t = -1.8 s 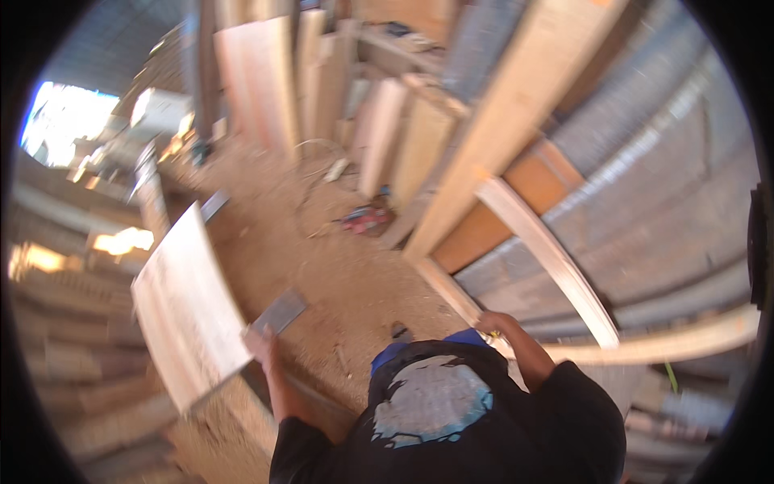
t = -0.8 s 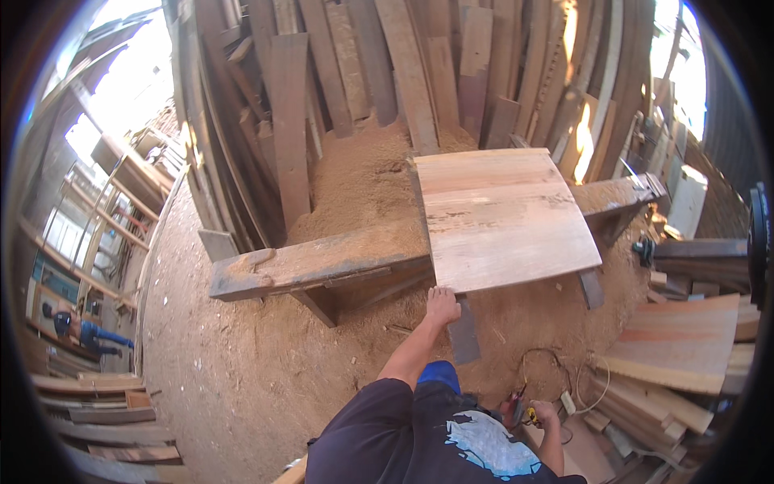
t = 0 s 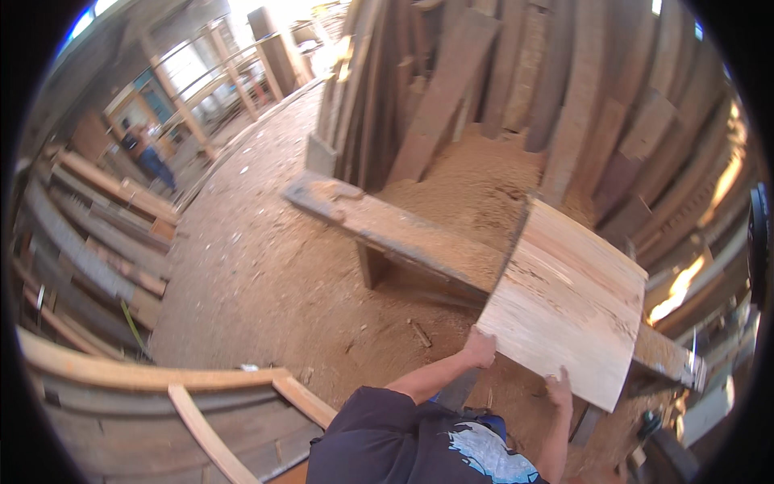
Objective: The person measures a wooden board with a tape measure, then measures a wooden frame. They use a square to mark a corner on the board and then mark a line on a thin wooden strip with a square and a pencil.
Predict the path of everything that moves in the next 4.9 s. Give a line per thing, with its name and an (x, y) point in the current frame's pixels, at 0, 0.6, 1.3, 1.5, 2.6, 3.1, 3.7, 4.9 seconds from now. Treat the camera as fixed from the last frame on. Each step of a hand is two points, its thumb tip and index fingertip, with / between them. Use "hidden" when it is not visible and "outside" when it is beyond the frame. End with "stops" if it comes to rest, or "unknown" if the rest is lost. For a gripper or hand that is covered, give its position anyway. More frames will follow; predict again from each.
left hand: (485, 357)/(483, 338) (482, 353)/(474, 341) (505, 343)/(486, 321) (516, 332)/(504, 308) (475, 318)/(456, 318) (469, 321)/(452, 321) (471, 321)/(457, 323) (466, 317)/(459, 320)
right hand: (543, 377)/(560, 366) (546, 368)/(558, 353) (563, 381)/(570, 372) (569, 373)/(578, 365) (579, 346)/(595, 336) stops

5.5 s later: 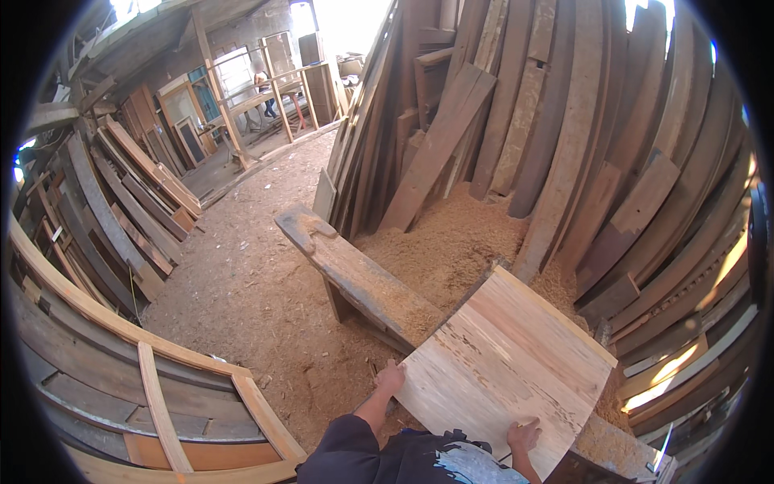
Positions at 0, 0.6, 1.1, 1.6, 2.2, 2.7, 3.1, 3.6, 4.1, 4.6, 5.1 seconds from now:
yellow tape measure: hidden hidden hidden hidden hidden hidden hidden (511, 425) (537, 477) (595, 453) (607, 441)
left hand: (402, 365)/(392, 365) (402, 365)/(391, 367) (402, 366)/(393, 368) (402, 365)/(394, 367) (412, 373)/(393, 367) (407, 367)/(398, 367) (403, 366)/(397, 368) (432, 388)/(434, 365) (509, 424)/(526, 405) (522, 417)/(530, 394) unknown
right hand: (516, 426)/(540, 420) (517, 426)/(540, 420) (518, 426)/(540, 420) (518, 426)/(540, 419) (517, 428)/(542, 421) (517, 426)/(540, 419) (517, 427)/(540, 421) (504, 429)/(528, 424) (525, 475)/(548, 479) (585, 452)/(600, 454) (577, 463)/(583, 466)

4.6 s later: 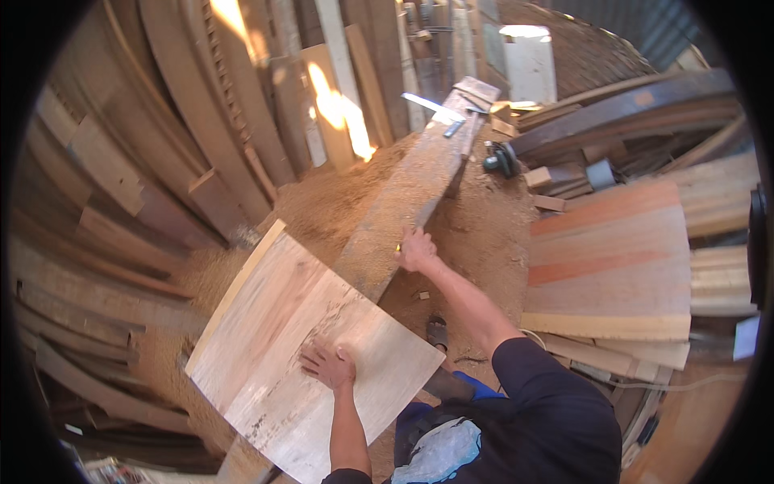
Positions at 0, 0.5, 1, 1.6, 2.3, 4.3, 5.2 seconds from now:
yellow tape measure: (399, 249) (389, 228) stops
metal try square: (438, 109) (438, 109) (438, 109) (438, 109) (438, 109) (441, 115) (427, 271)
right hand: (398, 255)/(408, 227) (413, 258)/(420, 244) (471, 354)/(478, 349) (496, 306)/(499, 304) (503, 220)/(508, 225) (450, 126)/(457, 133) (466, 296)/(467, 289)

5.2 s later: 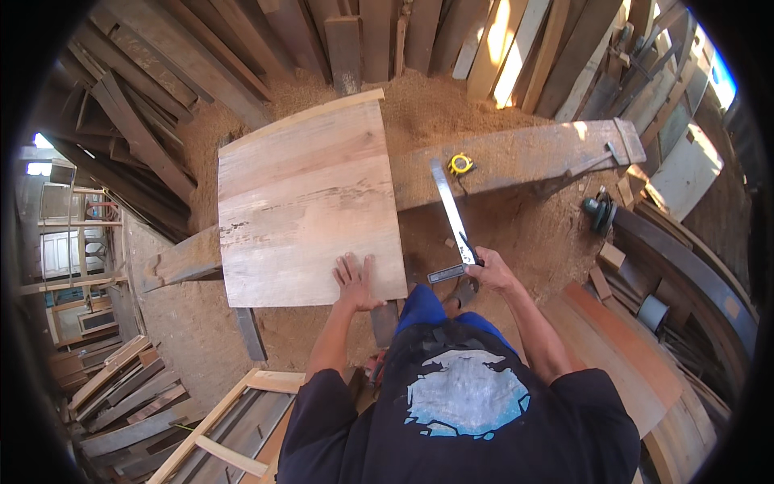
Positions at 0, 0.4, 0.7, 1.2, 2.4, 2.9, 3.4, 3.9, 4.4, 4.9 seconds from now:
yellow tape measure: (460, 165) (460, 165) (460, 165) (460, 165) (460, 165) (460, 165) (459, 161) (389, 209) (363, 222) (398, 176)
metal try square: (453, 220) (425, 241) (424, 237) (384, 254) (443, 223) (534, 157) (521, 149) stops
dark pencil: (469, 248) (445, 277) (444, 276) (411, 288) (466, 267) (539, 177) (476, 155) (415, 185) (376, 220) (405, 177)
right hand: (466, 270)/(472, 266) (442, 295)/(446, 294) (437, 292)/(440, 292) (407, 301)/(409, 301) (453, 269)/(451, 272) (527, 180)/(529, 182) (452, 171)/(483, 163) (415, 194)/(405, 197) (381, 238)/(381, 221) (414, 190)/(409, 172)

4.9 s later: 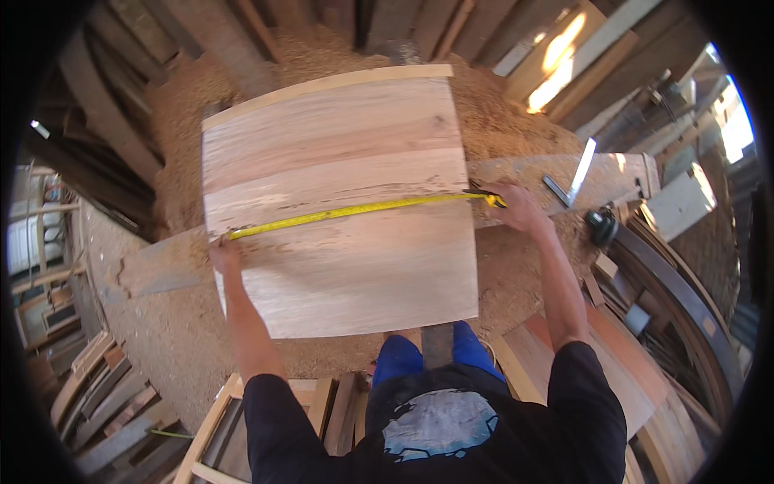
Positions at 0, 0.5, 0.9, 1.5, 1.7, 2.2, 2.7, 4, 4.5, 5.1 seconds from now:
yellow tape measure: (496, 201) (496, 200) (489, 199) (487, 197) (486, 197) (516, 220) hidden (540, 198) stops
metal try square: (579, 175) (579, 175) (579, 175) (579, 175) (579, 175) (579, 175) (579, 175) (511, 243) (451, 266) (456, 261)
dark pencil: (480, 192) (480, 195) (480, 194) (473, 191) (471, 191) (507, 210) (518, 184) (516, 280) (464, 306) (467, 307)
left hand: (225, 235)/(224, 240) (230, 231)/(227, 234) (239, 235)/(217, 242) (238, 231)/(221, 231) (236, 232)/(219, 233) (315, 230)/(288, 214) (396, 223)/(390, 191) (410, 262)/(412, 228) (429, 339)/(451, 302) (434, 330)/(462, 305)
right hand: (491, 211)/(485, 187) (491, 211)/(485, 189) (488, 208)/(481, 189) (484, 208)/(480, 192) (482, 209)/(477, 191) (507, 229)/(502, 209) (529, 195)/(530, 180) (500, 293)/(502, 297) (448, 316)/(450, 320) (454, 311)/(451, 318)

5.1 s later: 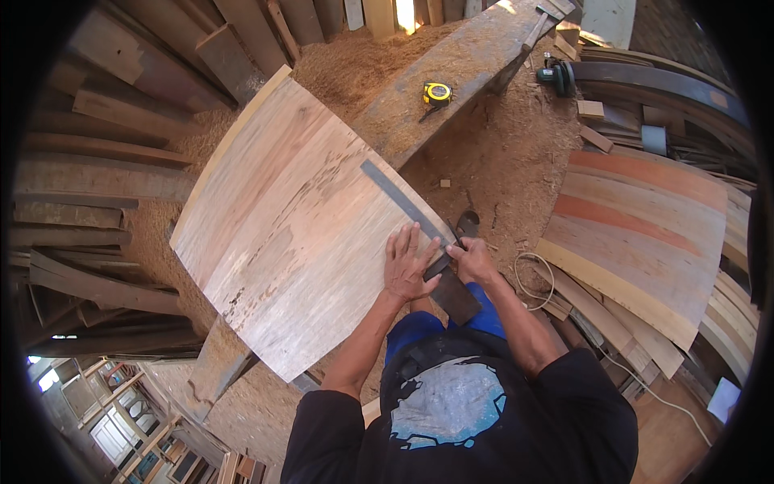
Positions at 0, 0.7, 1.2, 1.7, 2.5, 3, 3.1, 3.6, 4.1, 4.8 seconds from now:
dark pencil: (457, 236) (456, 236) (458, 237) (457, 236) (472, 232) (433, 187) (421, 178) (398, 166) (412, 180) (478, 246)
right hand: (447, 247)/(451, 255) (448, 248)/(453, 255) (449, 248)/(453, 256) (448, 248)/(451, 254) (462, 237)/(466, 241) (420, 184)/(417, 178) (409, 176)/(405, 170) (391, 168)/(387, 159) (403, 180)/(400, 176) (469, 249)/(463, 241)

